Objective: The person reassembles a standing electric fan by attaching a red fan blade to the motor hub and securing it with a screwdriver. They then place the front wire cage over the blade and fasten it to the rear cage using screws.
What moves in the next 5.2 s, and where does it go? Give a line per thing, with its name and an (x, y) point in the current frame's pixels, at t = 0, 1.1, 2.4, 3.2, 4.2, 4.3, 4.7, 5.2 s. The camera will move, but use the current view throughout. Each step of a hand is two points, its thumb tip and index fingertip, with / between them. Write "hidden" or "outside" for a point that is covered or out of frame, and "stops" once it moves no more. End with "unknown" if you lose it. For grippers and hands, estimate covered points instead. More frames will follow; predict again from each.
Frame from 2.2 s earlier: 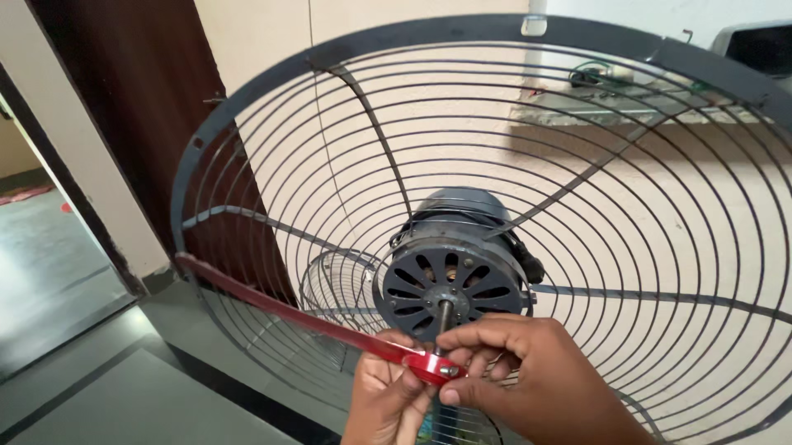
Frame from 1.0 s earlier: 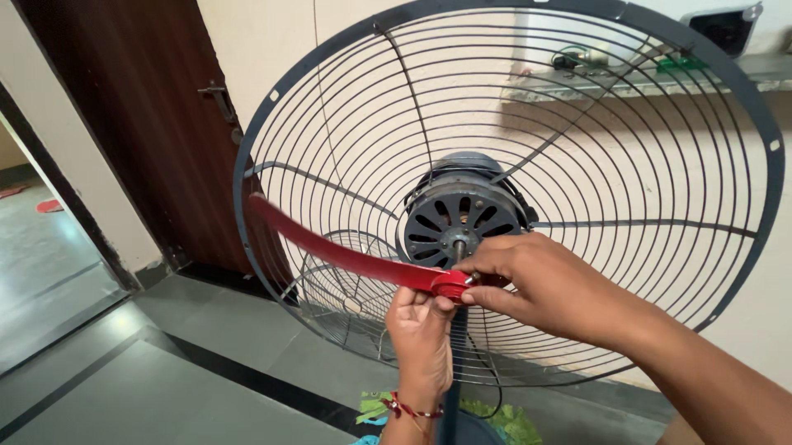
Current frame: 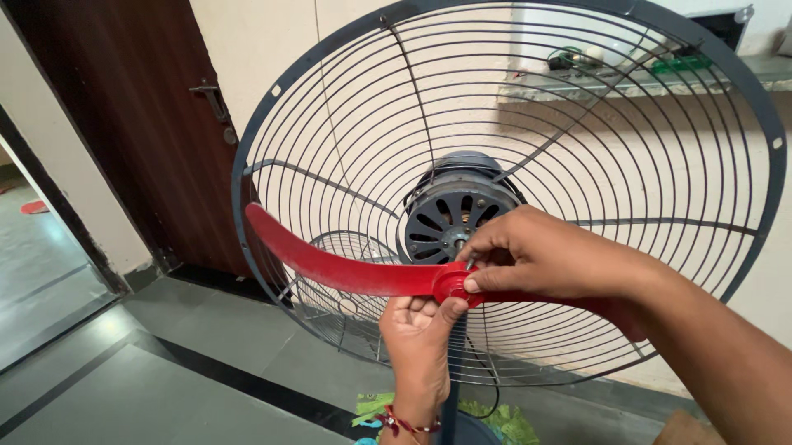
red fan blade: (455, 286) (446, 284) (433, 284) (436, 271) (446, 266) stops
small metal screw: (470, 263) (466, 289) (459, 286) (450, 249) (466, 247) stops
left hand: (461, 298)/(436, 271) (452, 295)/(435, 268) (432, 294)/(420, 271) (437, 281)/(423, 259) (452, 277)/(433, 255) (452, 276)/(433, 253) (454, 273)/(436, 251) (456, 275)/(439, 254)
right hand: (471, 289)/(455, 275) (464, 306)/(459, 279) (445, 303)/(452, 271) (445, 271)/(461, 275) (463, 273)/(462, 271) stops

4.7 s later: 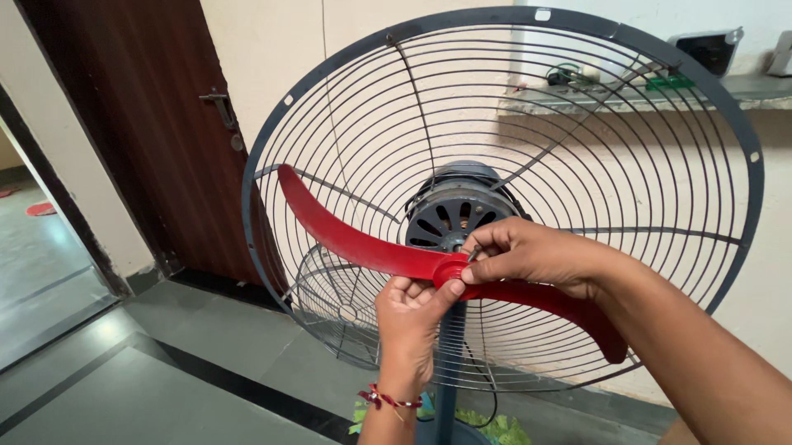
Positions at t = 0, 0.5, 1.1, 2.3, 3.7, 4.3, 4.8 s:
red fan blade: (452, 273) (452, 274) (457, 272) (459, 274) (463, 280) stops
right hand: (467, 275)/(462, 272) (472, 280)/(467, 277) (461, 289)/(468, 276) (464, 243)/(486, 253) (476, 251)/(491, 253) (479, 256)/(492, 252) (495, 266)/(486, 254)

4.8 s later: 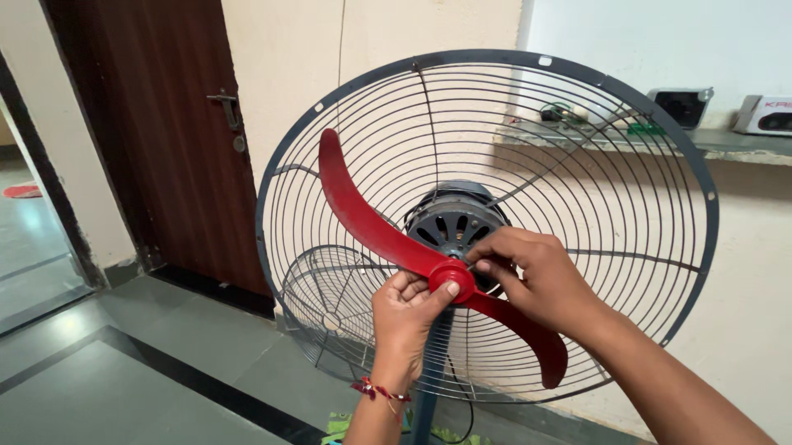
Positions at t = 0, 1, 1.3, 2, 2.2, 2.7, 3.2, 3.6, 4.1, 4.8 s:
right hand: (479, 267)/(472, 255) (474, 256)/(477, 256) (482, 265)/(473, 246) (478, 259)/(472, 247) (478, 265)/(470, 255) (471, 259)/(477, 261) (475, 269)/(477, 261) (484, 249)/(480, 260) (471, 267)/(476, 262) (486, 272)/(468, 261)

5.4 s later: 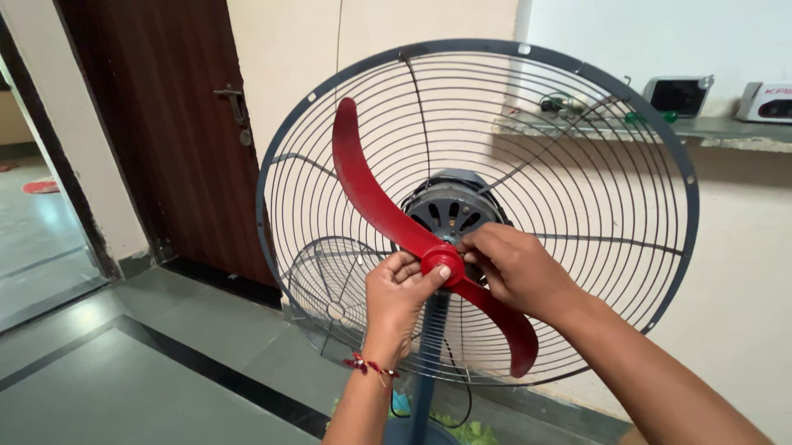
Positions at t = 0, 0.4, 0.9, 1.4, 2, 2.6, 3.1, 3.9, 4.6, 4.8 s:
green screwdriver handle: (648, 117) (648, 117) (648, 117) (648, 117) (648, 117) (642, 120) (682, 116) outside (558, 283) (562, 289)
metal screwdriver shaft: hidden hidden hidden hidden hidden (684, 84) (738, 108) outside hidden hidden
left hand: (445, 270)/(434, 254) (448, 270)/(437, 255) (446, 266)/(387, 241) (611, 211)/(578, 135) outside/(766, 1) (652, 64)/(640, 43) (656, 54)/(654, 29) (708, 83)/(705, 38) (520, 318)/(513, 322) (519, 315)/(508, 326)
right hand: (476, 258)/(466, 245) (478, 256)/(471, 244) (557, 242)/(566, 196) outside (695, 94)/(706, 79) (640, 119)/(649, 84) (701, 113)/(696, 102) outside (648, 244)/(591, 234) (626, 223)/(600, 252)

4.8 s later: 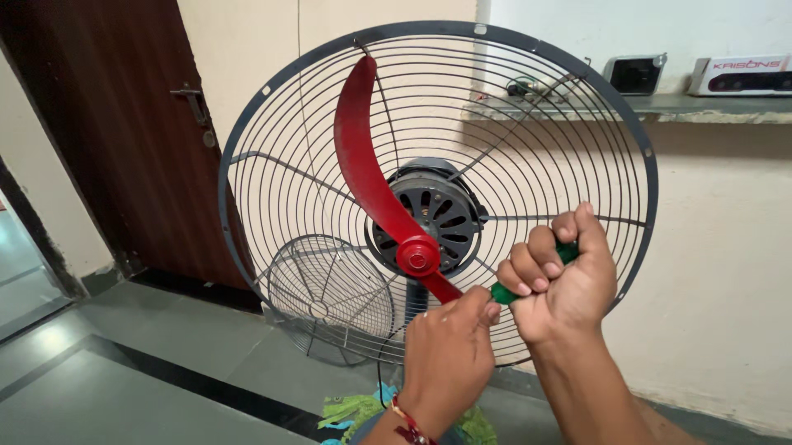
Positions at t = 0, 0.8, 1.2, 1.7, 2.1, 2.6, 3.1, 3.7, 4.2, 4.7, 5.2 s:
green screwdriver handle: (535, 272) (631, 211) (589, 251) (516, 303) (493, 295) (484, 304) (466, 367) (466, 366) (465, 360) (466, 353) (595, 329)
metal screwdriver shaft: hidden (402, 254) (389, 227) (361, 290) (356, 286) (366, 283) (398, 291) (403, 300) (418, 300) (426, 295) (501, 278)
left hand: (492, 305)/(483, 317) (400, 285)/(413, 298) (398, 240)/(408, 225) (351, 296)/(347, 281) (351, 294)/(350, 282) (385, 290)/(398, 288) (428, 310)/(440, 315) (380, 275)/(394, 287) (405, 277)/(416, 290) (420, 272)/(430, 283) (413, 255)/(380, 244)
right hand: (590, 203)/(566, 235) (711, 122)/(672, 164) (643, 213)/(627, 209) (543, 306)/(540, 284) (514, 295)/(511, 277) (506, 300)/(493, 292) (462, 343)/(444, 344) (447, 369)/(448, 345) (455, 360)/(451, 342) (471, 354)/(458, 348) (555, 323)/(566, 310)

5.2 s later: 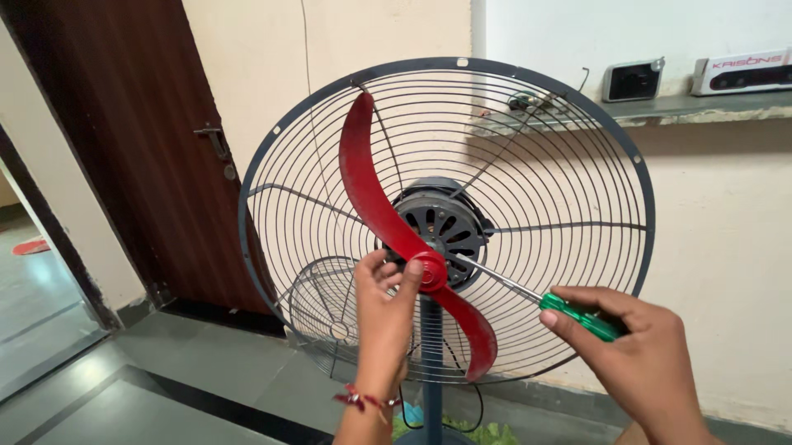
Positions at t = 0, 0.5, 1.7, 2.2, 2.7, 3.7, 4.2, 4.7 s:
green screwdriver handle: (582, 318) (577, 285) (547, 249) (541, 239) (542, 233) (545, 235) (540, 235) (538, 239)
metal screwdriver shaft: (497, 277) (493, 274) (492, 261) (476, 261) (479, 259) (479, 262) stops
left hand: (416, 260)/(388, 252) (410, 255)/(421, 256) (410, 254)/(432, 259) stops
right hand: (545, 314)/(556, 302) (541, 294)/(544, 270) (551, 261)/(526, 241) (539, 237)/(496, 241) (552, 233)/(499, 240) (549, 244)/(503, 248) (545, 233)/(499, 241) (547, 245)/(500, 244)

